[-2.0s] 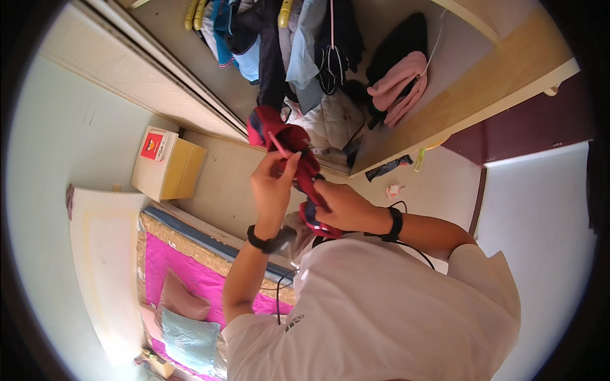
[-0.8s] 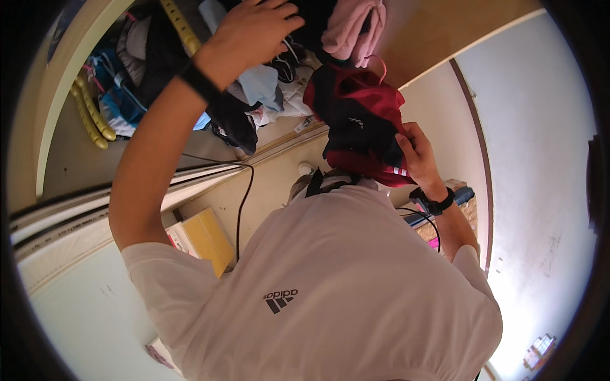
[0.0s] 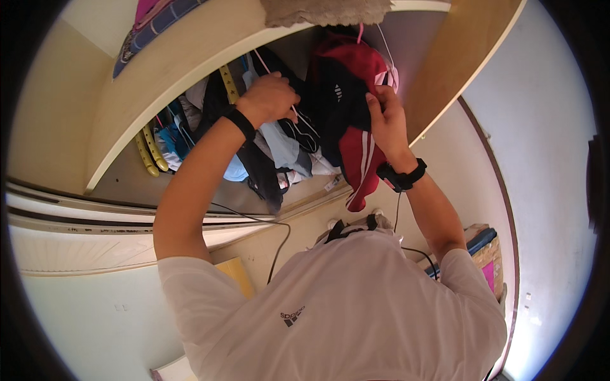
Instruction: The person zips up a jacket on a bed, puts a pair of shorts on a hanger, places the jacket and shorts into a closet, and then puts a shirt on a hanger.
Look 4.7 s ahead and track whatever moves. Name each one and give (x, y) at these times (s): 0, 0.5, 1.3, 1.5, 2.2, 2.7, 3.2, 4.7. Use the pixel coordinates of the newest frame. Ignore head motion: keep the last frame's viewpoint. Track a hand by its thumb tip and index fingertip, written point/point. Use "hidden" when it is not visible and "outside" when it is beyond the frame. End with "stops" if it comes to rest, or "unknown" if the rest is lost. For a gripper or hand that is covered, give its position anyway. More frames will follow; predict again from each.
red and navy track jacket with blue pants on a hanger: (351, 105) (337, 89) (360, 91) (332, 91) (346, 96) (329, 103) (318, 100) (271, 113)
left hand: (291, 120)/(287, 105) (309, 109)/(302, 95) (325, 119)/(320, 102) (326, 114)/(323, 99) (288, 129)/(288, 121) (303, 120)/(302, 117) (303, 106)/(303, 90) (294, 91)/(295, 81)
right hand: (368, 96)/(372, 93) (320, 37)/(326, 31) (320, 35)/(324, 29) (318, 45)/(319, 34) (371, 82)/(373, 69) (328, 172)/(326, 160) (343, 210)/(342, 207) (352, 289)/(347, 288)

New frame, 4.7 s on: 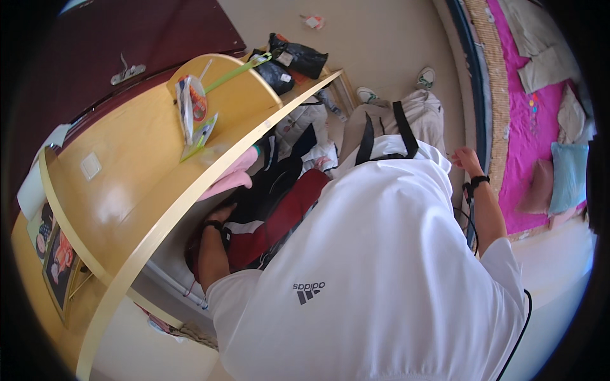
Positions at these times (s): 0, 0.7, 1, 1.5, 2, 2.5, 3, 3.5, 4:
beige button-up jacket: (536, 38) (536, 38) (536, 38) (536, 38) (536, 38) (523, 7) hidden hidden hidden
left hand: (240, 201)/(231, 192) (326, 74)/(328, 79) (346, 7)/(346, 15) unknown
right hand: (458, 148)/(456, 151) (529, 139)/(526, 140) (521, 172)/(517, 173) (464, 149)/(463, 146) (565, 89)/(562, 87) unknown

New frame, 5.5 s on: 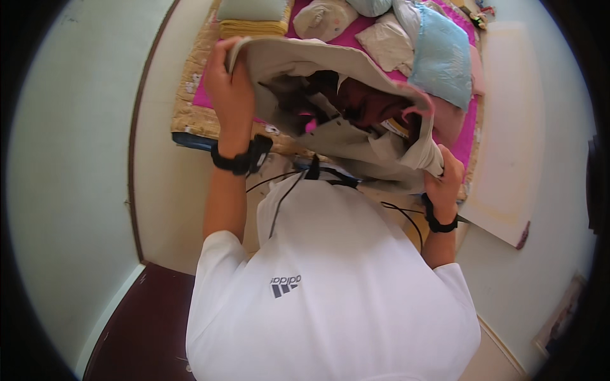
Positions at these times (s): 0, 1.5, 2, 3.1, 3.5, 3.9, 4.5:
beige button-up jacket: (343, 124) (346, 148) (337, 118) (354, 160) (354, 153) stops
maroon, black and white jacket: (348, 100) (291, 113) (282, 80) (348, 111) (252, 92) (270, 101) (271, 128)
white T-shirt with yellow collar on a pink hanger: (393, 127) (322, 137) (326, 99) (344, 112) (344, 147) (365, 166) (425, 178)
left hand: (246, 46)/(248, 42) (270, 111)/(255, 102) (278, 73)/(264, 67) (231, 67)/(215, 65) (263, 85)/(247, 80) (290, 85)/(278, 87) (371, 55)/(384, 32)
right hand: (425, 161)/(433, 157) (425, 160)/(426, 166) (366, 112)/(367, 111) (443, 120)/(451, 115) (390, 136)/(399, 122) (396, 176)/(397, 170) (466, 210)/(461, 208)

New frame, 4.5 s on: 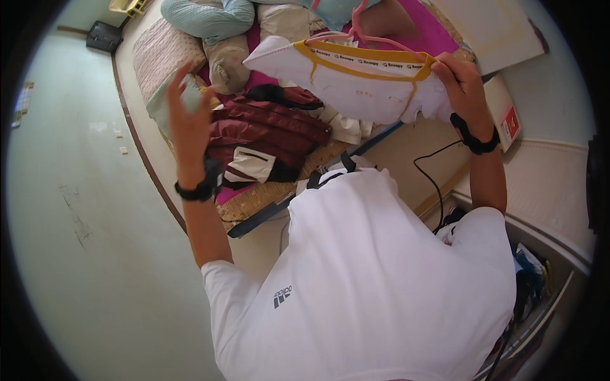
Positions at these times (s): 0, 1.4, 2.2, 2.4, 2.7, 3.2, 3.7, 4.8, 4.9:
maroon, black and white jacket: (267, 133) (267, 133) (267, 133) (267, 133) (267, 133) (267, 133) (267, 133) (218, 158) (211, 166)
white T-shirt with yellow collar on a pink hanger: (362, 88) (216, 125) (196, 135) (208, 122) (268, 99) (380, 95) (410, 105) (385, 87) (385, 87)
left hand: (205, 86)/(190, 70) (81, 224)/(89, 218) (103, 212)/(102, 214) (129, 203)/(127, 201) (158, 177)/(161, 176) (289, 211)/(293, 213) (273, 190)/(278, 189) (256, 169)/(257, 174) (255, 173)/(258, 175)
right hand: (432, 63)/(432, 67) outside (202, 10)/(198, 8) outside (361, 7)/(360, 7) (455, 92)/(461, 89) (483, 90)/(484, 91) (268, 129)/(262, 122) (262, 139)/(255, 132)

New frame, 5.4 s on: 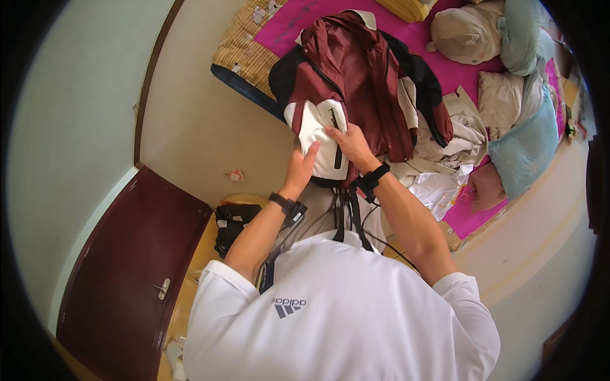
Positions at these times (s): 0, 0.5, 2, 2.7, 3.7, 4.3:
maroon, black and white jacket: (353, 95) (436, 273) (459, 329) (422, 357) (383, 359) hidden
left hand: (318, 143)/(319, 146) (374, 177)/(369, 158) (444, 266)/(452, 247) (419, 207)/(432, 183) outside unknown
right hand: (328, 129)/(327, 131) (383, 216)/(377, 201) (500, 298)/(518, 266) (456, 284)/(479, 254) (394, 162)/(414, 143) (327, 182)/(304, 145)

